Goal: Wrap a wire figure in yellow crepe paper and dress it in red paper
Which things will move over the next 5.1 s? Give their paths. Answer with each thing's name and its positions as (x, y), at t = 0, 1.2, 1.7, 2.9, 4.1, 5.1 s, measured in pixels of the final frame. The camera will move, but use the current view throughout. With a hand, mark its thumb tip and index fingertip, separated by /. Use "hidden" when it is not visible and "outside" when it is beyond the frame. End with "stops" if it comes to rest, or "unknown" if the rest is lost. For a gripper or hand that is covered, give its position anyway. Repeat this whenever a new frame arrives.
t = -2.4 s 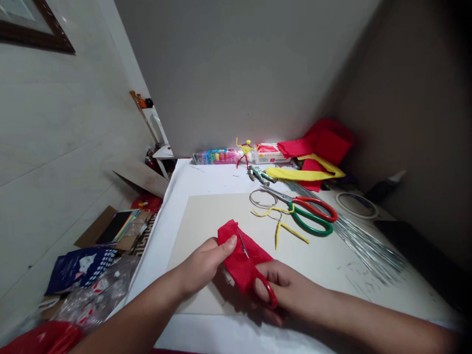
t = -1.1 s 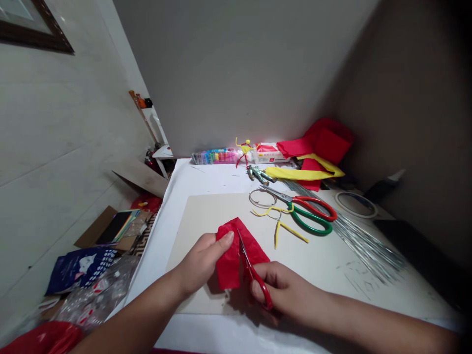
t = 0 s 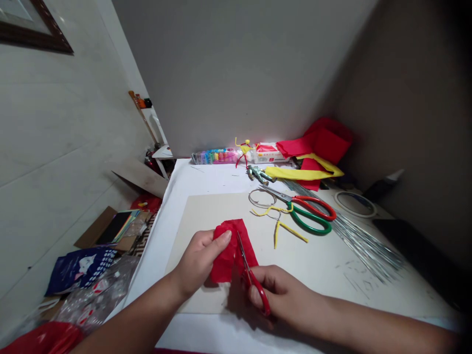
small red-handled scissors: (249, 272) (250, 274) (250, 274) (252, 271) (241, 280) (242, 283)
folded red crepe paper strip: (246, 245) (246, 245) (247, 245) (246, 245) (238, 252) (237, 242)
wide red crepe paper scrap: (223, 257) (229, 266) (230, 266) (232, 270) (221, 249) (220, 241)
left hand: (230, 233)/(228, 257) (232, 234)/(222, 264) (230, 236)/(222, 265) (234, 240)/(225, 270) (224, 218)/(235, 230) (247, 271)/(250, 280)
right hand: (245, 290)/(258, 307) (241, 289)/(258, 307) (242, 292)/(259, 309) (248, 295)/(256, 310) (253, 277)/(254, 284) (252, 271)/(245, 272)

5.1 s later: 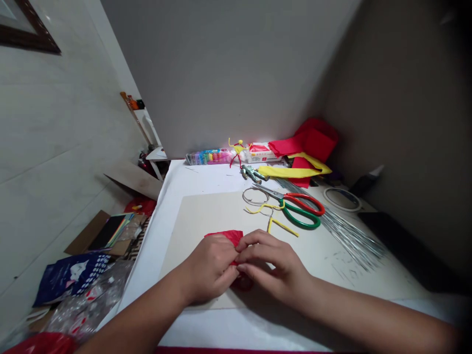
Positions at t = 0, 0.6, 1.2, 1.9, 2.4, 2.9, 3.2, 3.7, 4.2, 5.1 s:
folded red crepe paper strip: (230, 238) (241, 240) (241, 239) (260, 211) (265, 213) (266, 213) (265, 212) (236, 244) (247, 269) (213, 227)
wide red crepe paper scrap: (214, 238) (223, 267) (221, 266) (226, 261) (227, 258) (229, 239) (229, 236) (217, 241) (221, 239) (227, 258)
left hand: (241, 266)/(243, 274) (237, 245)/(233, 266) (229, 232)/(233, 256) (232, 239)/(234, 254) (225, 238)/(233, 234) (231, 247)/(243, 243) (229, 247)/(241, 237) (235, 244)/(238, 236) (255, 274)/(257, 291) (218, 219)/(224, 223)
right hand: (245, 264)/(238, 265) (256, 231)/(256, 225) (253, 235)/(254, 233) (272, 206)/(272, 209) (276, 208)/(276, 207) (278, 206)/(273, 206) (277, 206)/(273, 207) (252, 245)/(254, 248) (247, 268)/(253, 269) (240, 275)/(230, 271)

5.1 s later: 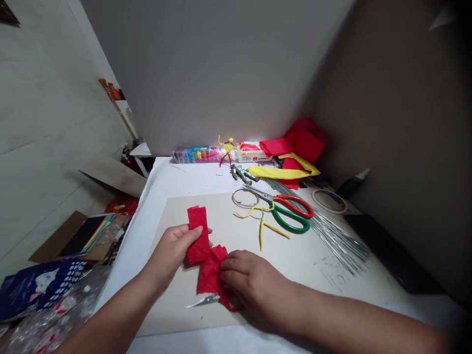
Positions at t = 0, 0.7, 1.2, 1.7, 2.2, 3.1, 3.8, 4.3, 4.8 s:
small red-handled scissors: (216, 298) (216, 298) (216, 298) (216, 298) (219, 299) (246, 243) (248, 253) (248, 283) (246, 282)
folded red crepe paper strip: (198, 235) (201, 236) (199, 235) (203, 238) (200, 236) (228, 268) (204, 252) (205, 259) (209, 264)
wide red crepe paper scrap: (212, 271) (294, 181) (268, 188) (261, 184) stops
left hand: (204, 227)/(210, 230) (207, 229)/(212, 233) (207, 230)/(211, 233) (208, 232)/(216, 236) (205, 230)/(214, 231) (235, 263)/(240, 280) (212, 243)/(216, 260) (213, 251)/(215, 270) (218, 259)/(221, 278)
right hand: (227, 290)/(216, 286) (298, 180)/(301, 176) (263, 182)/(263, 179) (266, 183)/(261, 183) (233, 292)/(231, 293) (240, 249)/(250, 234) (243, 267)/(258, 279) (249, 312)/(266, 312) (245, 306)/(265, 310)

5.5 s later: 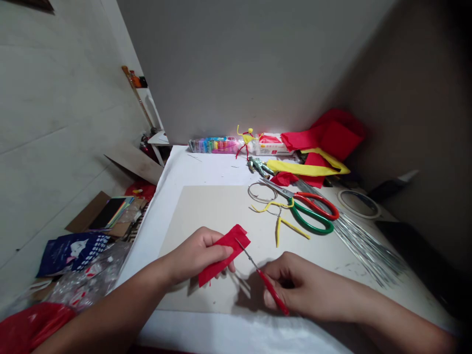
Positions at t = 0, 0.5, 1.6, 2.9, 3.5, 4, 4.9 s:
small red-handled scissors: (262, 275) (262, 276) (261, 279) (260, 284) (264, 289) (261, 284) (259, 283)
folded red crepe paper strip: (223, 254) (224, 254) (225, 263) (224, 265) (224, 267) (225, 271) (225, 275)
left hand: (234, 249)/(235, 268) (233, 251)/(236, 271) (240, 256)/(243, 278) (239, 262)/(244, 279) (240, 266)/(241, 286) (239, 268)/(242, 287) (240, 271)/(246, 286)
right hand: (262, 300)/(284, 307) (261, 299)/(284, 307) (261, 302)/(281, 311) (263, 309)/(276, 317) (268, 320)/(282, 326) (262, 314)/(276, 320) (264, 318)/(275, 319)

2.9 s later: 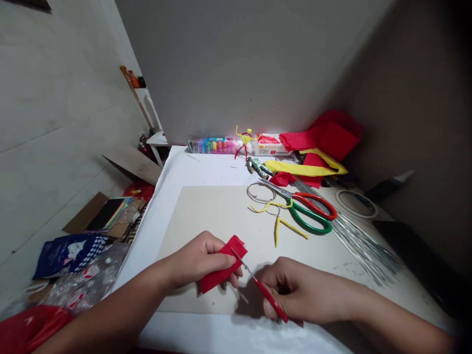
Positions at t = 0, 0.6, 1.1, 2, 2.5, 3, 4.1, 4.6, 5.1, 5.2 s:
small red-handled scissors: (259, 284) (263, 289) (259, 285) (258, 284) (258, 283) (258, 283) (260, 251) (271, 245) (272, 236) (268, 237)
folded red crepe paper strip: (223, 265) (223, 267) (224, 272) (224, 275) (224, 275) (222, 277) (225, 243) (239, 257) (240, 257) (238, 253)
small red crepe paper offcut: hidden hidden hidden hidden hidden (236, 251) (238, 269) (239, 273) stops
left hand: (238, 263)/(243, 280) (239, 266)/(240, 287) (238, 269)/(241, 287) (239, 272)/(245, 287) (240, 271)/(245, 286) (240, 271)/(245, 288) (227, 225)/(237, 227) (240, 255)/(241, 276) (239, 249)/(241, 276) (237, 246)/(240, 269)
right hand: (261, 310)/(275, 317) (267, 321)/(281, 326) (261, 315)/(275, 320) (263, 318)/(274, 320) (261, 312)/(275, 319) (261, 310)/(275, 319) (251, 270)/(238, 257) (261, 262)/(257, 265) (261, 252)/(252, 241) (259, 251)/(250, 234)

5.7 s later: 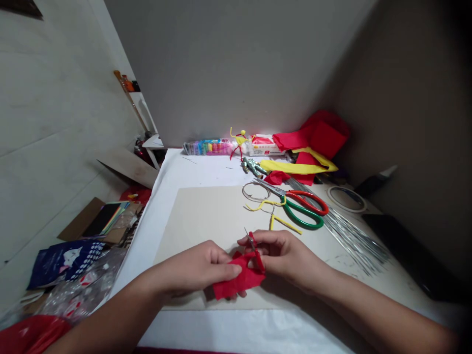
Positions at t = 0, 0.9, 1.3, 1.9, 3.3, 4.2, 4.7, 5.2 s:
small red-handled scissors: (254, 252) (260, 242) (264, 236) (257, 250) (250, 266) (251, 276) (250, 272) (251, 271)
folded red crepe paper strip: (236, 278) (236, 264) (232, 258) (235, 291) (220, 245) (226, 246) stops
small red crepe paper offcut: (254, 280) hidden hidden hidden (233, 291) stops
left hand: (242, 267)/(245, 295) (240, 261)/(249, 286) (241, 257)/(248, 278) (247, 280)/(251, 311) (224, 236)/(221, 273) (229, 237)/(218, 278) (232, 237)/(229, 275) (232, 237)/(233, 274)
right hand: (250, 259)/(239, 245) (249, 253)/(242, 241) (251, 249)/(246, 236) (247, 268)/(240, 255) (243, 284)/(249, 289) (239, 295)/(243, 302) (239, 288)/(243, 300) (240, 284)/(246, 298)

